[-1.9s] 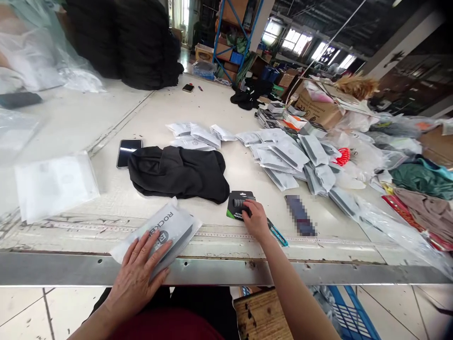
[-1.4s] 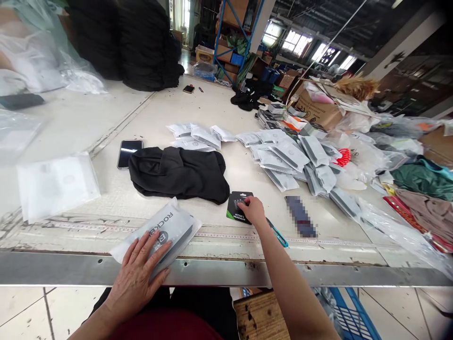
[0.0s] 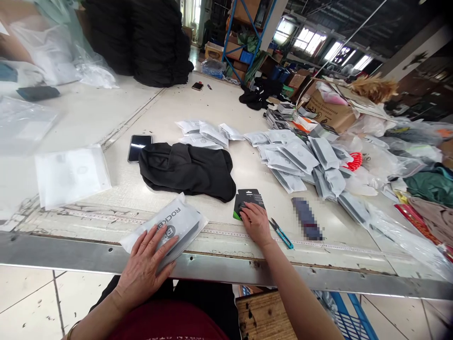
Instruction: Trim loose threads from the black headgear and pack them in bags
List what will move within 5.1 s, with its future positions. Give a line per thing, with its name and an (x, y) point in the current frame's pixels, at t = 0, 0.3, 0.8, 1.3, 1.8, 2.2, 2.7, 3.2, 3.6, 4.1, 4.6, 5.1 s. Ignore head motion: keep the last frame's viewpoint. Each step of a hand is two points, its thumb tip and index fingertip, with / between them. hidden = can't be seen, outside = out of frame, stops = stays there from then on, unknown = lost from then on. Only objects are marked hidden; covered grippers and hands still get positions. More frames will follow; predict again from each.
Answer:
frosted ROCKBROS bag: (166, 230) (166, 230) (166, 230) (166, 230) (166, 230) (166, 230) (170, 225) (170, 228) (161, 243) (89, 177) stops
black fabric headgear: hidden hidden hidden hidden hidden hidden (177, 236) (178, 235) (169, 243) (179, 236) (184, 233) (187, 228)
black and green header card: (246, 205) (246, 205) (247, 204) (245, 202) (242, 195) stops
black and green header card: hidden hidden hidden hidden hidden hidden (180, 230) (186, 226) (190, 223) (195, 220) (199, 219) (204, 214)
left hand: (170, 259)/(177, 237) (170, 258)/(176, 238) (170, 258)/(176, 237) (170, 258)/(176, 237) (170, 258)/(176, 237) (165, 251)/(173, 236) (156, 224)/(157, 231) (156, 229)/(161, 221) (145, 212)/(147, 222) (72, 160)/(34, 145) (185, 227)/(182, 206) (186, 235)/(185, 211)
right hand: (242, 212)/(240, 208) (245, 210)/(242, 204) (256, 199)/(250, 198) (237, 218)/(239, 204) (238, 209)/(238, 201) (231, 215)/(229, 210) (182, 233)/(187, 229) (176, 233)/(180, 227) (170, 239)/(171, 233) (200, 221)/(206, 223) (214, 224)/(221, 223) (214, 219)/(219, 224)

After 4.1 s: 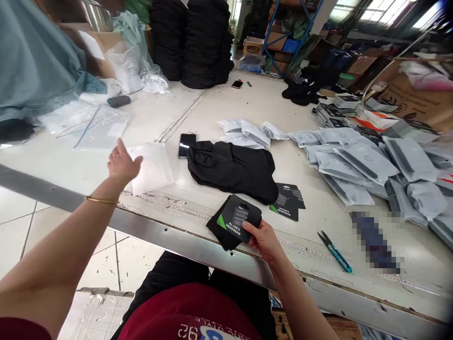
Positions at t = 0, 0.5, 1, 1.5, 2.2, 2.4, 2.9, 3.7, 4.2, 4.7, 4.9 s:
black fabric headgear: (221, 230) (226, 229) (229, 224) (237, 221) (235, 220) (234, 222) (216, 224) (216, 229) (215, 228) (218, 229) (215, 236)
black and green header card: (239, 218) (241, 219) (247, 214) (290, 205) stops
left hand: (143, 153)/(121, 141) (227, 223)/(225, 203) (228, 231)/(228, 207) (228, 230)/(228, 207) (230, 232)/(227, 205) (235, 251)/(230, 212) (176, 220)/(166, 206) (151, 211)/(136, 201) (191, 210)/(192, 191) (187, 210)/(191, 208) (168, 237)/(168, 233)
right hand: (243, 220)/(248, 223) (258, 226)/(263, 225) (259, 221)/(262, 226) (301, 208)/(305, 212) (258, 216)/(259, 221) (246, 225)/(240, 219) (244, 227)/(244, 234) (268, 234)/(271, 236) (255, 229)/(256, 225) (260, 239)/(262, 241) (260, 289)/(252, 276)

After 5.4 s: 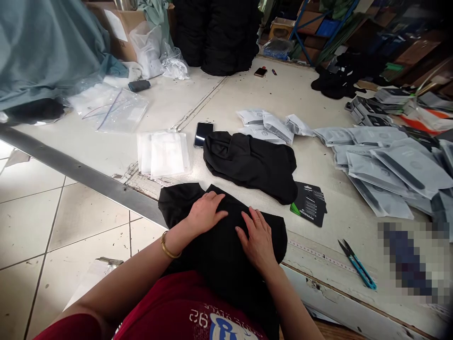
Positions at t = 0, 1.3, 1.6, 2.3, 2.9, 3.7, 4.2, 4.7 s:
frosted ROCKBROS bag: (299, 126) (299, 126) (299, 126) (299, 126) (299, 126) (301, 124) (304, 109) (274, 150)
black fabric headgear: (225, 236) (221, 237) (224, 237) (227, 234) (262, 163) (255, 156) stops
left hand: (226, 210)/(226, 196) (220, 198)/(221, 202) (215, 228)/(221, 202) unknown
right hand: (239, 227)/(242, 213) (240, 226)/(242, 211) (244, 219)/(247, 206) (274, 229)/(279, 223) (324, 156)/(329, 149) (304, 127)/(300, 131) (316, 123)/(316, 126) unknown

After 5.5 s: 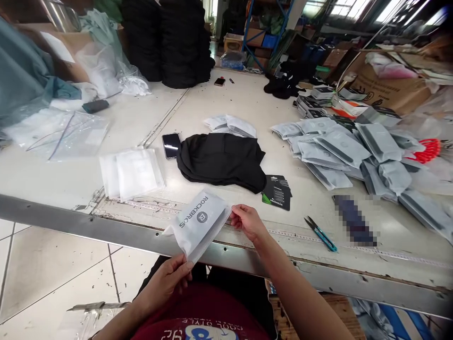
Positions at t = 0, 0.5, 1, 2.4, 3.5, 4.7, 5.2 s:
frosted ROCKBROS bag: (200, 224) (208, 229) (207, 227) (141, 173) stops
black fabric headgear: hidden hidden (204, 232) (229, 241) (241, 227) stops
black and green header card: hidden hidden hidden (230, 225) (249, 215) stops
small black printed label: hidden hidden hidden (234, 218) (261, 207) (278, 197) (278, 196)
left hand: (195, 261)/(189, 278) (203, 222)/(194, 199) (199, 222)/(195, 205) (205, 207)/(203, 196) (224, 236)/(229, 216) (229, 241)/(235, 223) (228, 241)/(235, 222)
right hand: (229, 206)/(233, 213) (222, 224)/(224, 223) (210, 231)/(211, 217) (241, 219)/(248, 219) (264, 210)/(268, 212) (275, 196)/(277, 196) (285, 189)/(282, 192)

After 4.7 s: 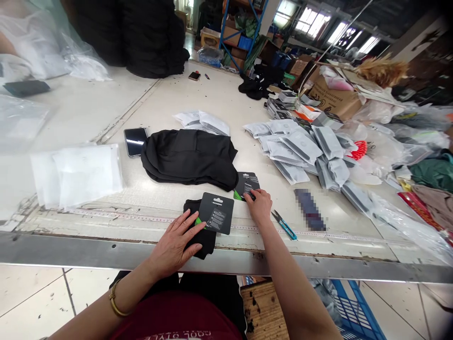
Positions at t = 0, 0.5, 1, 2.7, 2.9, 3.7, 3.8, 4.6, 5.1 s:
black fabric headgear: (200, 233) (200, 233) (200, 233) (200, 233) (200, 233) (187, 225) (182, 226) (171, 232) (149, 228)
black and green header card: (215, 213) (214, 213) (214, 212) (251, 189) stops
small black printed label: (248, 194) (248, 192) (245, 207) hidden hidden hidden hidden hidden hidden
right hand: (245, 193)/(247, 192) (254, 185)/(252, 188) (251, 194)/(250, 191) (257, 192)/(260, 194) unknown

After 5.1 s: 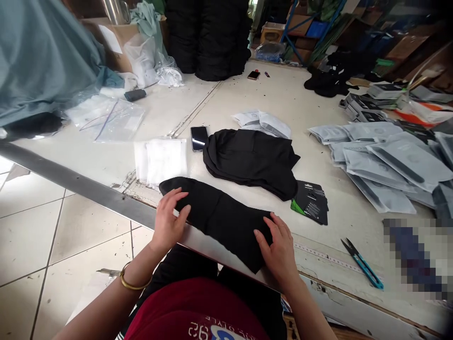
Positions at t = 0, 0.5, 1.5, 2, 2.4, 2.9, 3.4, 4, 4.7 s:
black fabric headgear: (219, 219) (220, 218) (211, 226) (214, 230) (213, 230) (215, 230) (219, 232) (252, 156) (253, 156)
left hand: (187, 205)/(185, 194) (195, 201)/(214, 183) (166, 217)/(168, 212) (211, 191)/(212, 197) (209, 191)/(209, 198) (207, 191)/(208, 194) (195, 197)/(195, 194) (239, 151)/(235, 136) (253, 146)/(250, 141)
right hand: (258, 231)/(263, 218) (257, 235)/(252, 229) (244, 242)/(240, 230) (241, 225)/(242, 213) (240, 223)/(240, 211) (243, 222)/(246, 208) (271, 220)/(273, 218) (270, 157)/(276, 144) (268, 178)/(264, 177)

